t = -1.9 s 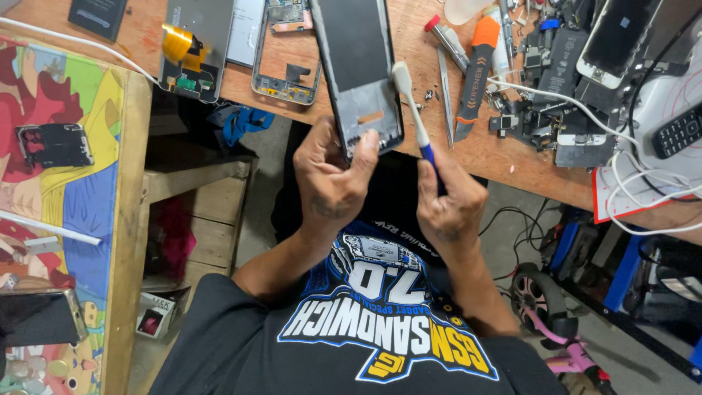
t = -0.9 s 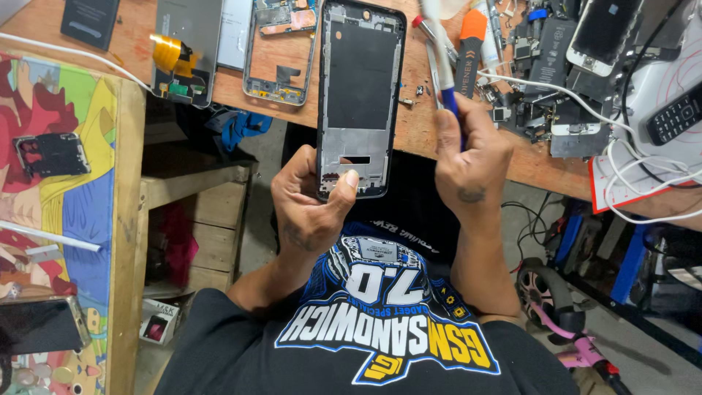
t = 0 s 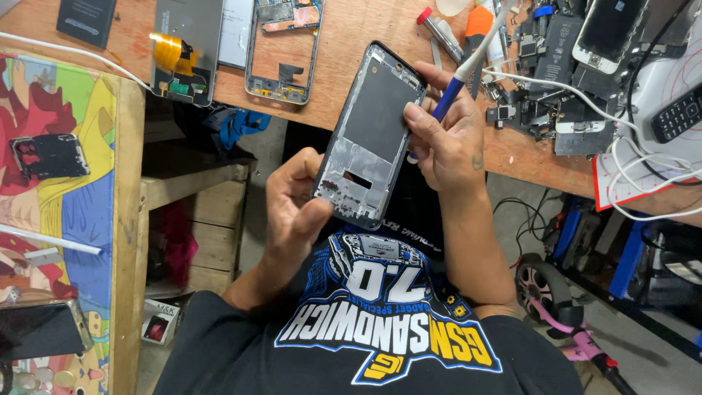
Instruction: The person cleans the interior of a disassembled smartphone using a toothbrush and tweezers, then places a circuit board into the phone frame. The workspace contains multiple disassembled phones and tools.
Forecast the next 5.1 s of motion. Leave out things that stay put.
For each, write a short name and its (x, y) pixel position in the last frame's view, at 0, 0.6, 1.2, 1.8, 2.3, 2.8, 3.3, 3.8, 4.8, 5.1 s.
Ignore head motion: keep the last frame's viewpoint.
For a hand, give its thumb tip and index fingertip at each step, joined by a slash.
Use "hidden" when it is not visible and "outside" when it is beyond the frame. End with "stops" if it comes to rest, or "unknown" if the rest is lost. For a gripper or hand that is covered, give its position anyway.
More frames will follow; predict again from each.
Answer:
black phone frame with silver inner plate: (371, 136) (318, 139) (295, 125) (296, 119) (329, 131) (318, 124) (347, 150) (346, 150) (368, 159) (372, 164)
white and blue toothbrush: (462, 77) (464, 107) (391, 148) (419, 144) (398, 143) (421, 180) (435, 116) (448, 133) (389, 101) (388, 98)
left hand: (326, 201)/(327, 188) (368, 153)/(303, 74) (326, 127)/(300, 75) (293, 108)/(311, 70) (300, 99)/(358, 97) (280, 92)/(348, 93) (306, 115)/(379, 116) (284, 119)/(368, 112) (356, 142)/(382, 109) (376, 142)/(384, 130)
right hand: (409, 107)/(418, 65) (421, 126)/(410, 115) (403, 177)/(402, 156) (431, 169)/(439, 144) (409, 164)/(416, 153) (433, 198)/(435, 181) (446, 140)/(447, 125) (438, 166)/(435, 157) (389, 135)/(391, 132) (385, 138)/(394, 139)

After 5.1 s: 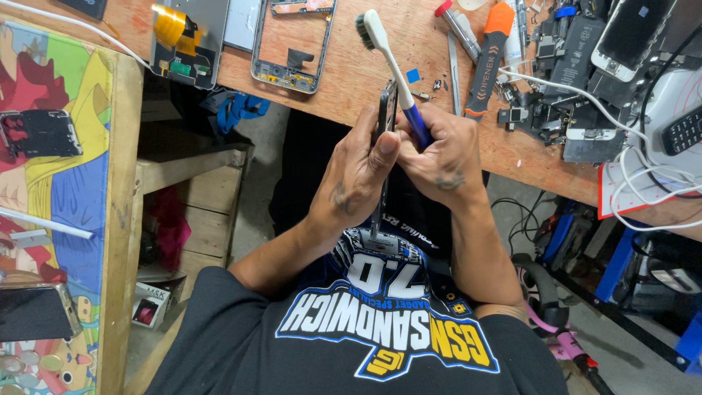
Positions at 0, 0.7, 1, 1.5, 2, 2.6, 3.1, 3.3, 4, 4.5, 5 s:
black phone frame with silver inner plate: (385, 160) (376, 147) (371, 146) (369, 147) (379, 151) (385, 152) (383, 150) (381, 149) (372, 146) (363, 143) (368, 162)
white and blue toothbrush: (403, 91) (427, 86) (442, 87) (415, 89) (408, 87) (415, 86) (422, 89) (424, 87) (453, 87) (437, 99) (440, 66)
left hand: (395, 139)/(397, 125) (363, 120)/(391, 107) (337, 109)/(393, 106) (330, 106)/(392, 113) (359, 125)/(403, 109) (381, 132)/(394, 94) (373, 131)/(393, 112) (370, 130)/(391, 100) (339, 118)/(393, 107) (307, 94)/(383, 100) (319, 119)/(386, 118)
right hand: (396, 134)/(405, 135) (405, 127)/(411, 133) (413, 133)/(418, 127) (402, 131)/(400, 130) (401, 129)/(402, 127) (397, 126)/(410, 130) (404, 129)/(411, 135) (405, 127)/(410, 133) (423, 121)/(426, 127) (399, 159)/(414, 139) (393, 110)/(416, 105)

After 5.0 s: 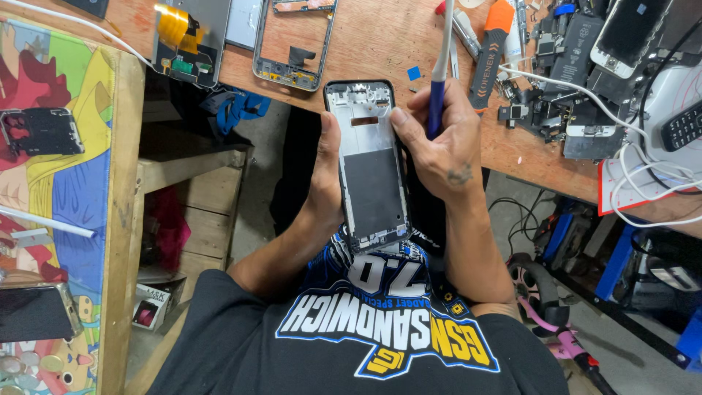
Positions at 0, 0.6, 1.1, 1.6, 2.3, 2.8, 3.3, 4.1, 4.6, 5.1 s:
black phone frame with silver inner plate: (369, 163) (374, 169) (379, 174) (386, 179) (382, 180) (385, 182) (388, 184) (379, 181) (396, 177) (395, 170)
white and blue toothbrush: (440, 68) (448, 61) (442, 65) (438, 60) (446, 64) (443, 69) (446, 70) (455, 71) (414, 81) (438, 64)
left hand: (319, 120)/(386, 119) (319, 120)/(407, 137) (348, 132)/(405, 146) (373, 137)/(410, 147) (352, 141)/(409, 150) (364, 155)/(411, 154) (373, 162)/(416, 162) (341, 137)/(404, 154) (413, 157)/(410, 127) (404, 147)/(411, 110)
right hand: (393, 111)/(416, 107) (419, 101)/(410, 97) (417, 100)/(412, 95) (417, 105)/(413, 102) (411, 110)/(416, 101) (415, 110)/(415, 105) (417, 109)/(415, 103) (418, 110)/(408, 103) (418, 101)/(428, 109) (421, 90)/(425, 93)

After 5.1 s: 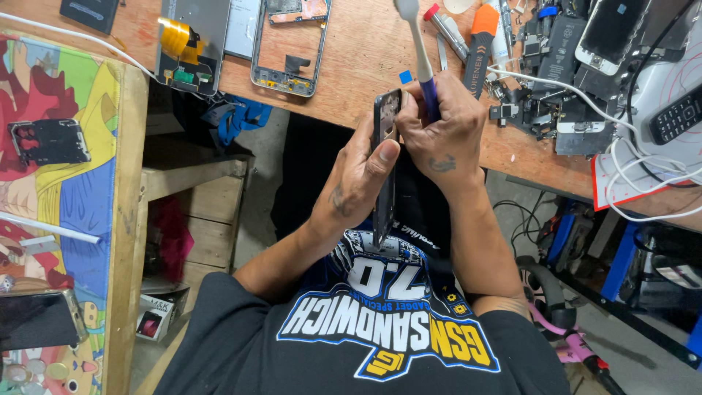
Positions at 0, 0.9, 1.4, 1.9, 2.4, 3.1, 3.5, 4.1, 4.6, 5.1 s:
black phone frame with silver inner plate: (386, 171) (385, 153) (380, 155) (399, 157) (403, 154) (403, 149) (400, 131) (385, 105) (385, 110) (403, 123)
white and blue toothbrush: (423, 68) (469, 69) (457, 41) (468, 26) (468, 28) (453, 31) (456, 32) (497, 24) outside outside
left hand: (392, 147)/(401, 113) (361, 131)/(403, 116) (334, 106)/(414, 118) (402, 157)/(416, 100) (427, 153)/(413, 111) (434, 142)/(419, 107) (412, 111)/(419, 71) (360, 56)/(418, 59) (342, 52)/(421, 66) (398, 92)/(428, 68)
right hand: (409, 94)/(413, 96) (439, 92)/(440, 100) (428, 78)/(422, 77) (427, 75)/(427, 78) (427, 81)/(429, 83) (433, 81)/(442, 84) (434, 81)/(440, 85) (463, 71)/(452, 90) (439, 36)/(429, 38) (434, 38)/(435, 50)

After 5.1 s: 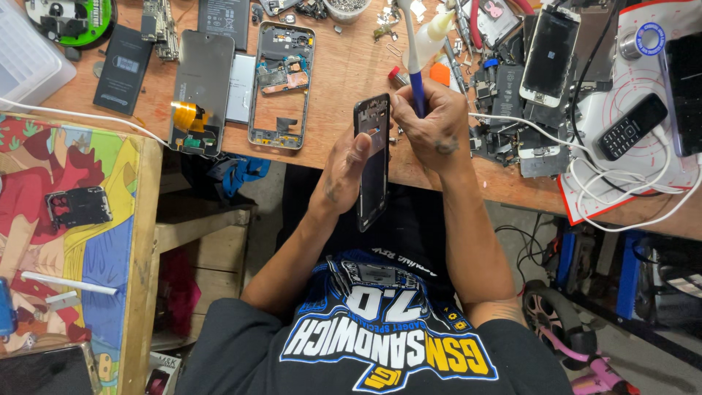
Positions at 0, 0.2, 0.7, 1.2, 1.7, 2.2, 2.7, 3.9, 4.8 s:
black phone frame with silver inner plate: (373, 162) (377, 165) (356, 160) (353, 163) (357, 188) (362, 190) (368, 188) (352, 168) (349, 183)
white and blue toothbrush: (414, 63) (418, 62) (422, 69) (412, 74) (426, 77) (433, 83) (430, 86) (377, 95) (377, 95)
metal tweezers: hidden hidden hidden hidden hidden hidden hidden (414, 105) (387, 127)
orange and black pry tool: (440, 77) (440, 77) (440, 77) (440, 77) (440, 77) (440, 77) (440, 77) (430, 87) (426, 100)
left hand: (361, 139)/(390, 119) (373, 140)/(394, 125) (320, 119)/(382, 126) (310, 119)/(378, 121) (328, 135)/(384, 135) (340, 138)/(381, 144) (361, 149)/(379, 146) (359, 142)/(355, 124) (359, 157)/(360, 134)
right hand: (392, 96)/(395, 105) (395, 98)/(402, 109) (402, 102)/(404, 113) (393, 115)/(391, 90) (401, 121)/(399, 118) (410, 122)/(401, 119) (405, 125)/(400, 122) (419, 118)/(426, 113) (391, 137)/(375, 114)

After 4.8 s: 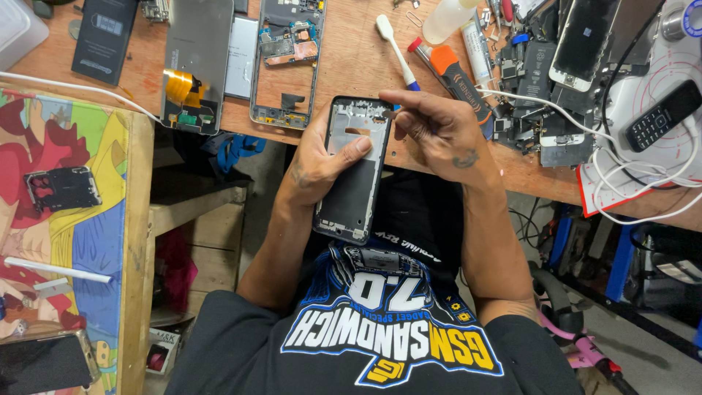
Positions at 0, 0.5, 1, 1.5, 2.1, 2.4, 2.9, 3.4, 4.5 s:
black phone frame with silver inner plate: (354, 170) (352, 171) (355, 171) (354, 174) (362, 185) (358, 185) (358, 191) stops
metal tweezers: (397, 109) (390, 111) (398, 113) (391, 114) (419, 107) (421, 139) (418, 145) (431, 167) (435, 151)
left hand: (367, 142)/(367, 115) (367, 148)/(365, 120) (370, 145)/(368, 115) (371, 150)/(366, 121) (375, 158)/(371, 126) (364, 159)/(357, 120) (367, 163)/(364, 129) (361, 163)/(357, 123) (304, 134)/(358, 121)
right hand: (401, 119)/(386, 93) (398, 113)/(386, 106) (405, 119)/(390, 99) (402, 117)/(390, 112) (421, 107)/(417, 86) (417, 129)/(409, 111) (414, 132)/(402, 112) (426, 134)/(418, 115) (417, 149)/(425, 139)

